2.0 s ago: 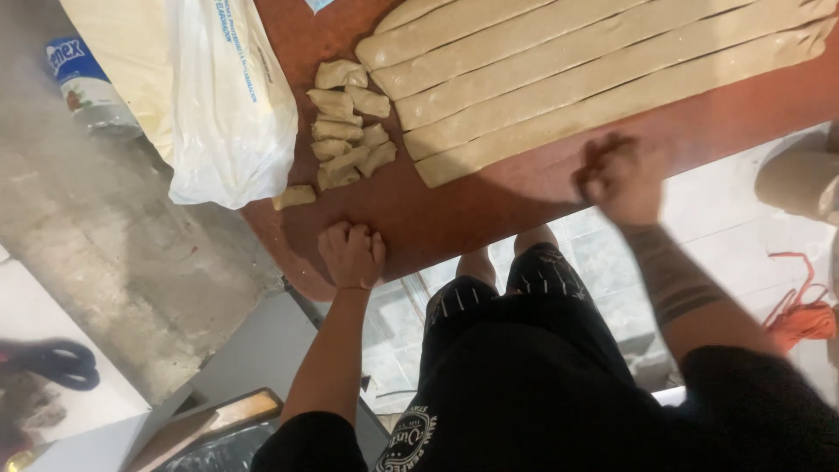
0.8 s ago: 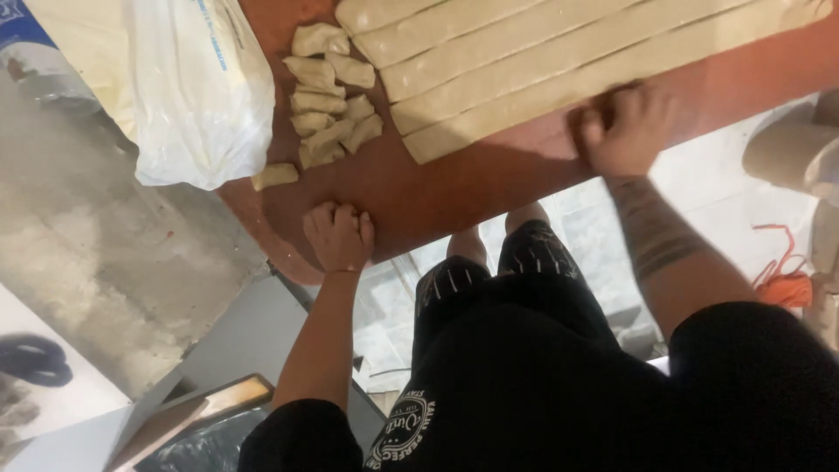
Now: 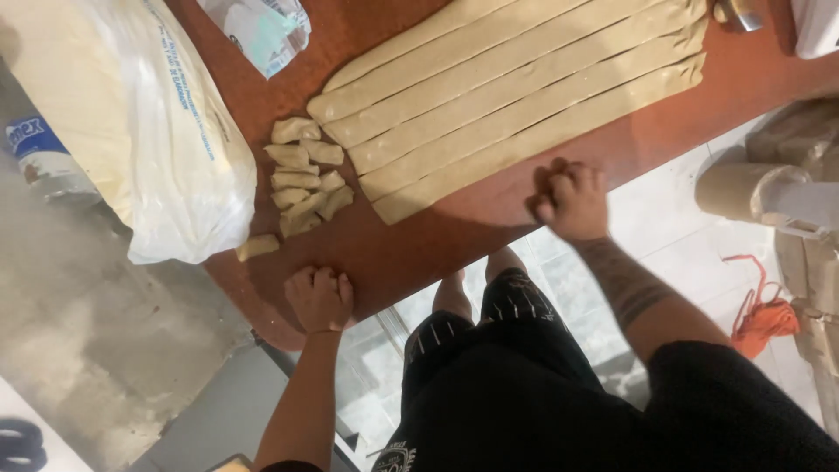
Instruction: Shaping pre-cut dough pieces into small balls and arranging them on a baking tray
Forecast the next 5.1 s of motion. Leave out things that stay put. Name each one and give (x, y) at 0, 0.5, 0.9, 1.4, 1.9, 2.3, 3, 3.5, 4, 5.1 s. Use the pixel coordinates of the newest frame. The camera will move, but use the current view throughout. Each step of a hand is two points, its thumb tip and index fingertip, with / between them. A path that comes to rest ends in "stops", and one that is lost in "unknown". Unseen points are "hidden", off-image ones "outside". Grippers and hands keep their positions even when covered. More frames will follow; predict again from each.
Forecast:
small dough ball: hidden hidden hidden hidden hidden hidden (555, 190) (514, 243) (587, 242) (759, 177)
left hand: (343, 274)/(329, 277) (342, 274)/(329, 275) (344, 275)/(330, 276) (343, 275)/(328, 276) (343, 275)/(329, 276) (345, 274)/(330, 276) (347, 273)/(329, 270) (375, 275)/(364, 260) (544, 241)/(541, 213) (830, 203)/(800, 166)
right hand: (543, 184)/(558, 180) (548, 157)/(565, 150) (554, 166)/(574, 164) (579, 160)/(594, 161) (569, 152)/(579, 154) (573, 163)/(583, 148) (600, 165)/(551, 158) (504, 272)/(521, 202) (613, 239)/(590, 186) (751, 184)/(730, 123)

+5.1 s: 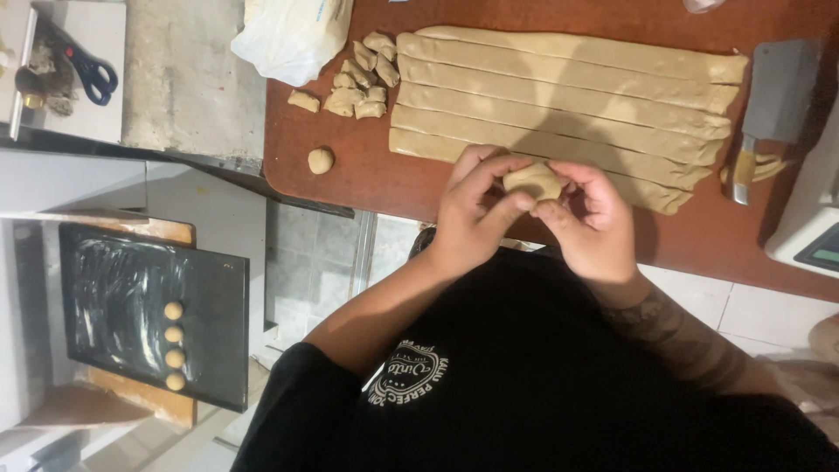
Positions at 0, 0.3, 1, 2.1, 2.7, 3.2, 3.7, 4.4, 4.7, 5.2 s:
small dough ball: (532, 184) (535, 204) (501, 179) (433, 215) hidden hidden hidden (435, 201) (470, 214) hidden
left hand: (525, 189)/(528, 164) (520, 180)/(525, 187) (471, 147)/(493, 167) (360, 210)/(369, 210) (338, 288)/(342, 294) (357, 298)/(363, 300) (359, 301)/(361, 302) (316, 261)/(320, 259) (290, 166)/(290, 162) (300, 145)/(297, 146)
right hand: (549, 209)/(561, 163) (555, 206)/(553, 178) (497, 201)/(510, 196) (429, 221)/(449, 217) (539, 88)/(545, 68) (479, 125)/(478, 130) (441, 135)/(445, 129) (439, 197)/(449, 194) (484, 208)/(494, 211) (463, 198)/(475, 201)

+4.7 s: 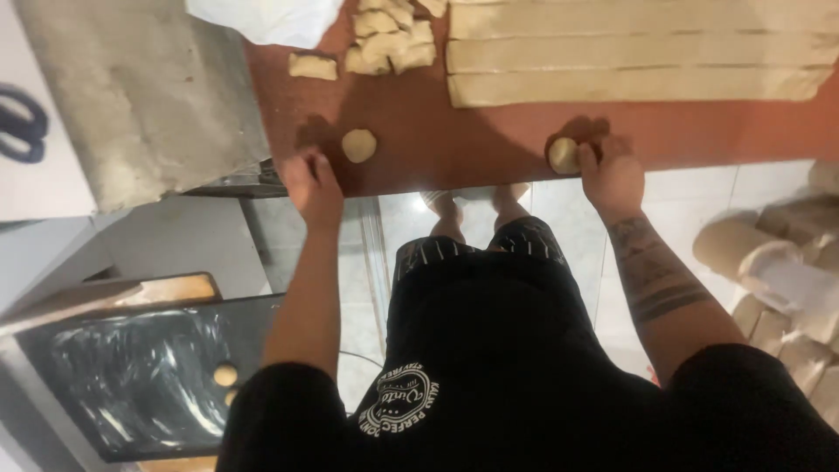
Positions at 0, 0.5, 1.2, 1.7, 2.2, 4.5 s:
left hand: (319, 160)/(316, 154) (321, 127)/(314, 130) (322, 126)/(316, 134) stops
right hand: (587, 144)/(595, 144) (549, 138)/(565, 137) (541, 126)/(561, 123) (560, 143)/(569, 138) (566, 146)/(576, 150) (555, 157)/(555, 169)

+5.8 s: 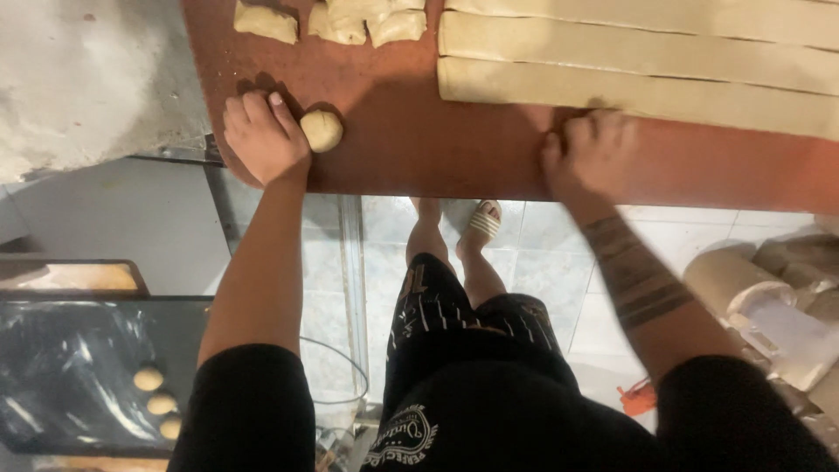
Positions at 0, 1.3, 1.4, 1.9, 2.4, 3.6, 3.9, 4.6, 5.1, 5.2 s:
right hand: (549, 143)/(572, 142) (599, 155)/(619, 154) (596, 146)/(616, 142) (608, 168)/(629, 166) (611, 136)/(637, 140) (613, 173)/(638, 156) (620, 175)/(646, 164) (634, 154)/(658, 152) (592, 177)/(614, 172) (611, 172)/(633, 166)

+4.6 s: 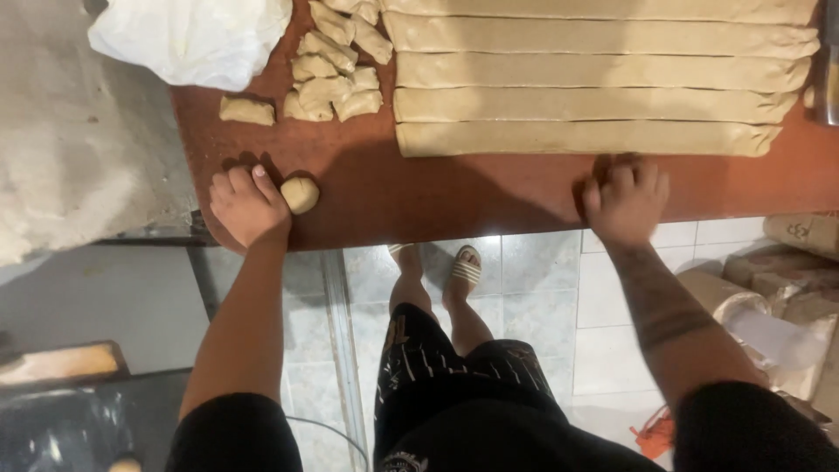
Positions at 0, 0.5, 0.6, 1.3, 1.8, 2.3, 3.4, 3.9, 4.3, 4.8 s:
small dough ball: hidden hidden hidden hidden hidden hidden hidden (305, 163) (266, 159) (266, 159)
small dough ball: (299, 194) (299, 194) (299, 194) (299, 194) (299, 194) (299, 194) (299, 194) (299, 194) (299, 194) (367, 201)
left hand: (258, 166)/(246, 177) (258, 166)/(244, 177) (259, 167)/(244, 178) (259, 167)/(241, 170) (258, 165)/(230, 157) (257, 165)/(229, 155) (256, 168)/(235, 150) (226, 187)/(229, 170) (207, 194)/(210, 169) (218, 187)/(221, 167)
right hand: (576, 181)/(595, 176) (545, 204)/(564, 198) (560, 198)/(578, 191) (589, 187)/(595, 188) (579, 211)/(586, 202) (596, 177)/(609, 172) (599, 201)/(593, 211) (274, 171)/(275, 157) (283, 150)/(293, 139) (359, 220)/(364, 184)

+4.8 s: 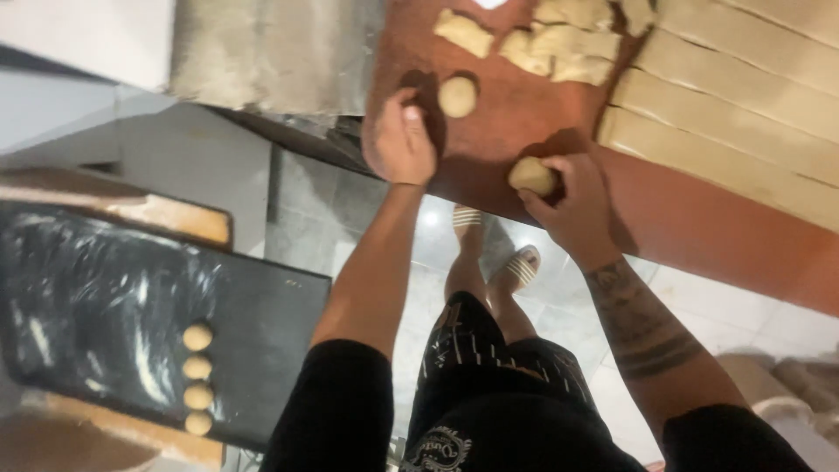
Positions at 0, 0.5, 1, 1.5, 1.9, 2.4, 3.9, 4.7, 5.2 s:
small dough ball: (531, 177) (634, 215) (643, 129) outside outside (772, 147) (828, 210) outside outside
left hand: (407, 108)/(413, 88) (412, 105)/(419, 90) (423, 106)/(420, 97) (431, 102)/(427, 94) (436, 102)/(425, 95) (436, 99)/(425, 92) (444, 102)/(430, 94) stops
right hand: (522, 195)/(547, 160) (638, 232)/(662, 199) (649, 145)/(667, 115) outside outside (777, 162)/(783, 153) outside (830, 121)/outside outside

